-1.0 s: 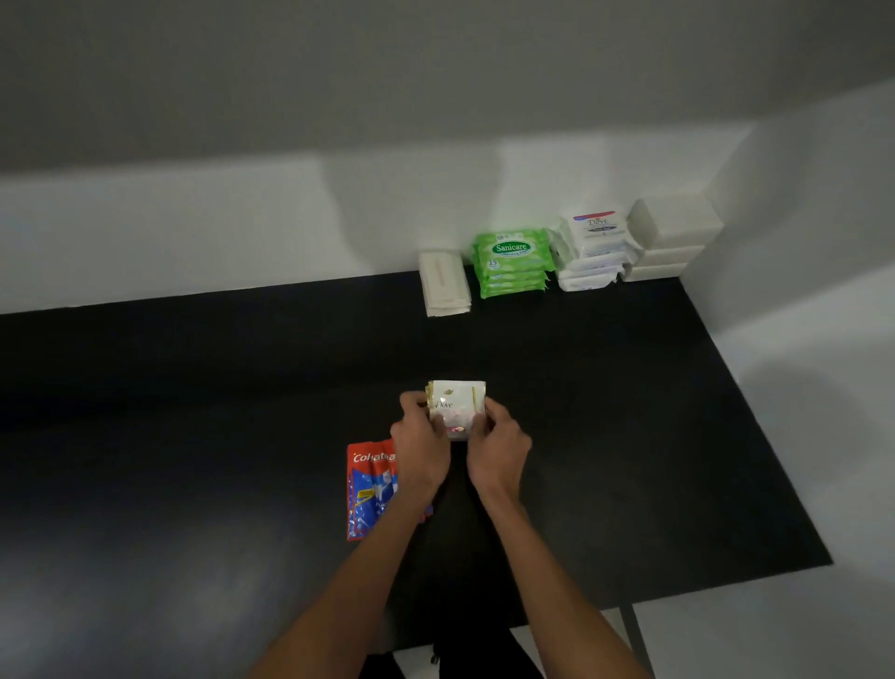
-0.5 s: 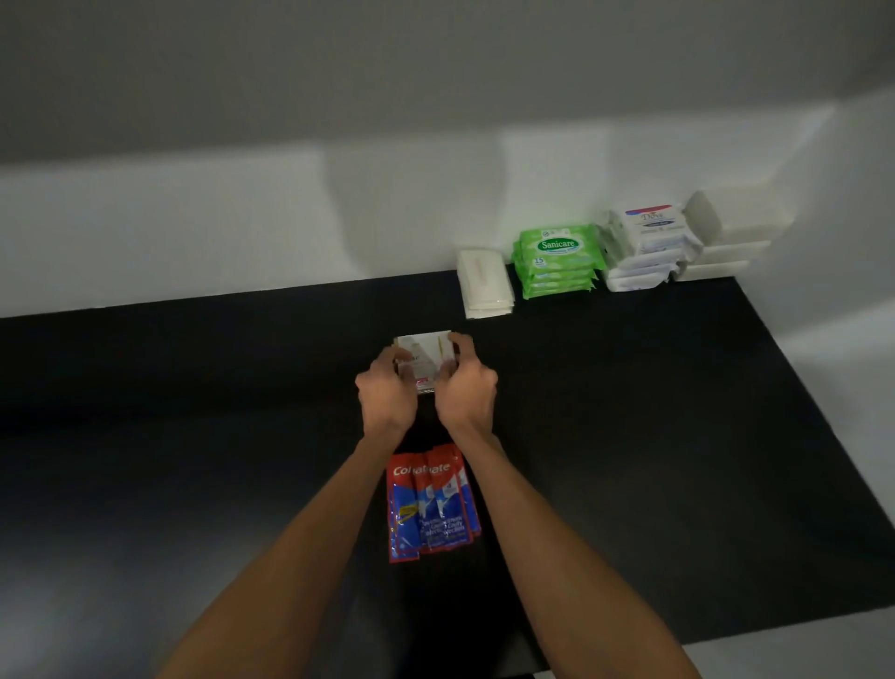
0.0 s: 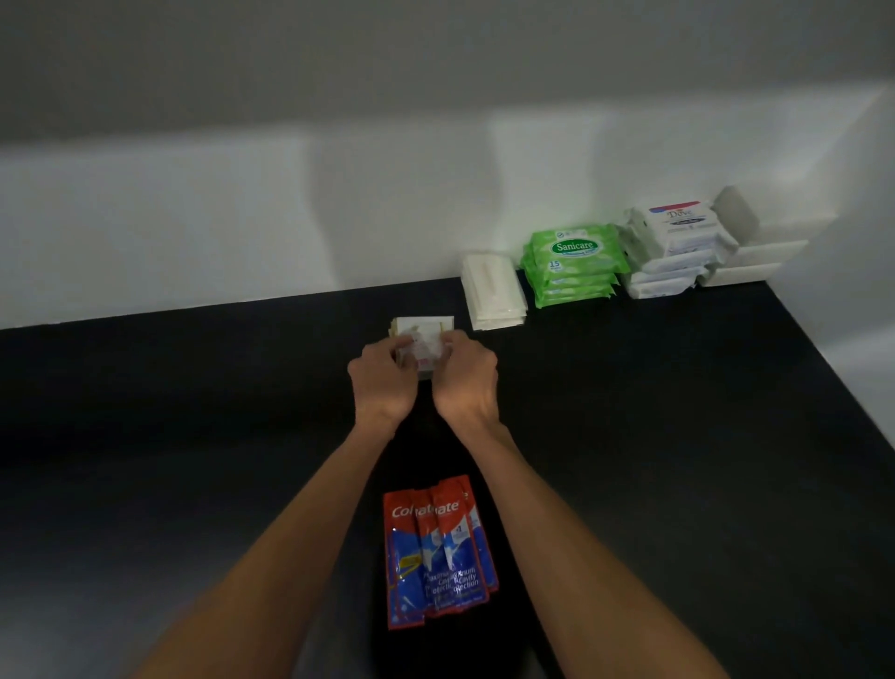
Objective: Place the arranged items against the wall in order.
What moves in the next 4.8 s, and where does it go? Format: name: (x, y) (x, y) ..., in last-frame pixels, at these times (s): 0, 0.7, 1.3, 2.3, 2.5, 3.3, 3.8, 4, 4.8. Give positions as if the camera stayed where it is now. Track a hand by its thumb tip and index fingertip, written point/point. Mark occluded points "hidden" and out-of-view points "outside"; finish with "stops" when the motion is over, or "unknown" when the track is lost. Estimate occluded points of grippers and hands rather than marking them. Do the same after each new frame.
stack of white Dove sachets: (422, 344) (416, 295) stops
left hand: (405, 354)/(405, 335) (397, 305)/(400, 289) (409, 342)/(395, 299) (394, 346)/(387, 300) (389, 389)/(375, 352) (414, 583)/(383, 553) (406, 573)/(389, 535) (414, 544)/(382, 517) (405, 558)/(382, 526)
right hand: (450, 351)/(450, 335) (431, 336)/(437, 298) (440, 334)/(440, 287) (437, 331)/(438, 290) (438, 370)/(449, 335) (421, 584)/(481, 544) (436, 557)/(476, 521) (435, 561)/(468, 524) (429, 560)/(477, 519)

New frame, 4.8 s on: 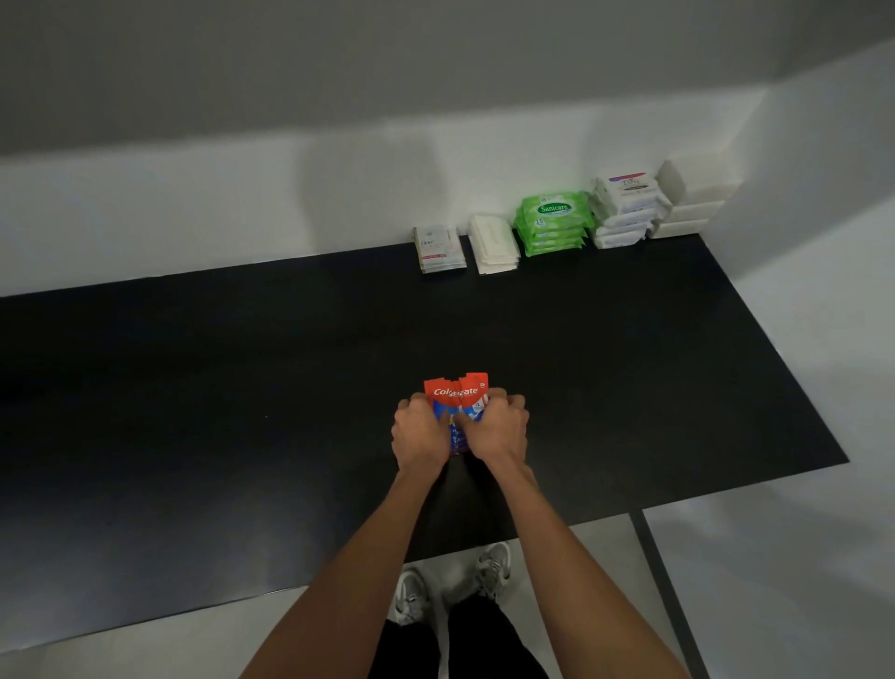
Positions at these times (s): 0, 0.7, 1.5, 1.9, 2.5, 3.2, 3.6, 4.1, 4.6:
bunch of red and blue Colgate sachets: (457, 410) (449, 410) (454, 416) (437, 393) (386, 318) (383, 272) (386, 265) stops
left hand: (443, 416)/(426, 400) (441, 418)/(427, 405) (456, 455)/(444, 425) (444, 428)/(430, 400) (387, 348)/(384, 324) (385, 302)/(378, 282) (390, 297)/(382, 265) (390, 294)/(389, 261) (387, 294)/(378, 267)
right hand: (459, 416)/(490, 393) (451, 416)/(475, 393) (467, 457)/(465, 421) (450, 430)/(446, 391) (395, 349)/(388, 317) (386, 305)/(387, 276) (390, 298)/(388, 266) (392, 298)/(388, 266) (385, 297)/(387, 269)

